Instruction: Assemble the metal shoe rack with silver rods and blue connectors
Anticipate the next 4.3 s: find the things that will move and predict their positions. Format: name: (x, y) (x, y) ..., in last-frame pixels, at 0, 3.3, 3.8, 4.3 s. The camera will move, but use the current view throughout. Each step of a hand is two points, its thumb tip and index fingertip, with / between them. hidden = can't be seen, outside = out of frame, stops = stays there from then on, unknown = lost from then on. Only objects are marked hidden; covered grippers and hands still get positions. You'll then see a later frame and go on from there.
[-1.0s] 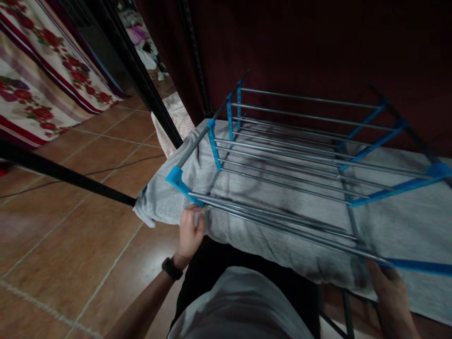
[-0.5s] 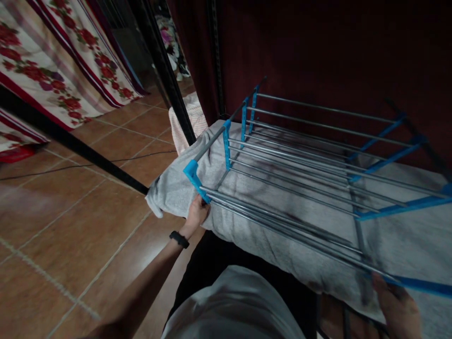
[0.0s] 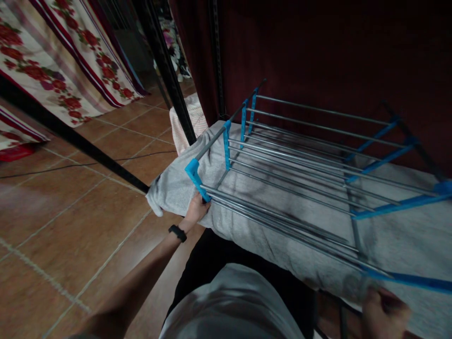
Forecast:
metal shoe rack with silver rods and blue connectors: (293, 175) (292, 164) (291, 164) (298, 172)

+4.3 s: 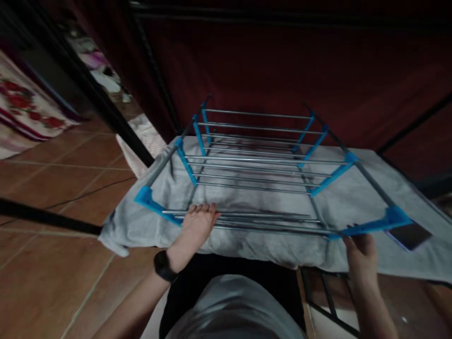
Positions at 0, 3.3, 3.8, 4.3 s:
metal shoe rack with silver rods and blue connectors: (256, 171) (251, 162) (252, 162) (253, 176)
right hand: (340, 232)/(346, 225) (346, 230)/(350, 223) (346, 229)/(349, 224) (332, 238)/(347, 225)

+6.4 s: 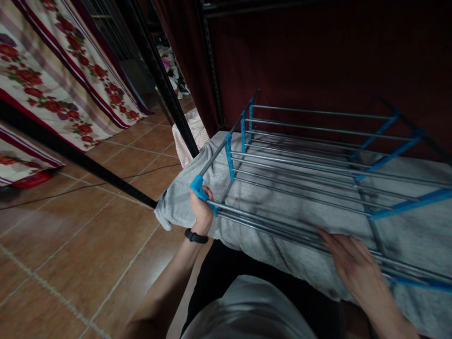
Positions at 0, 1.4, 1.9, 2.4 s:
metal shoe rack with silver rods and blue connectors: (300, 181) (295, 169) (302, 176) (302, 178)
right hand: (331, 250)/(318, 230) (303, 247)/(297, 233) (296, 243)/(291, 234) (297, 243)/(291, 234)

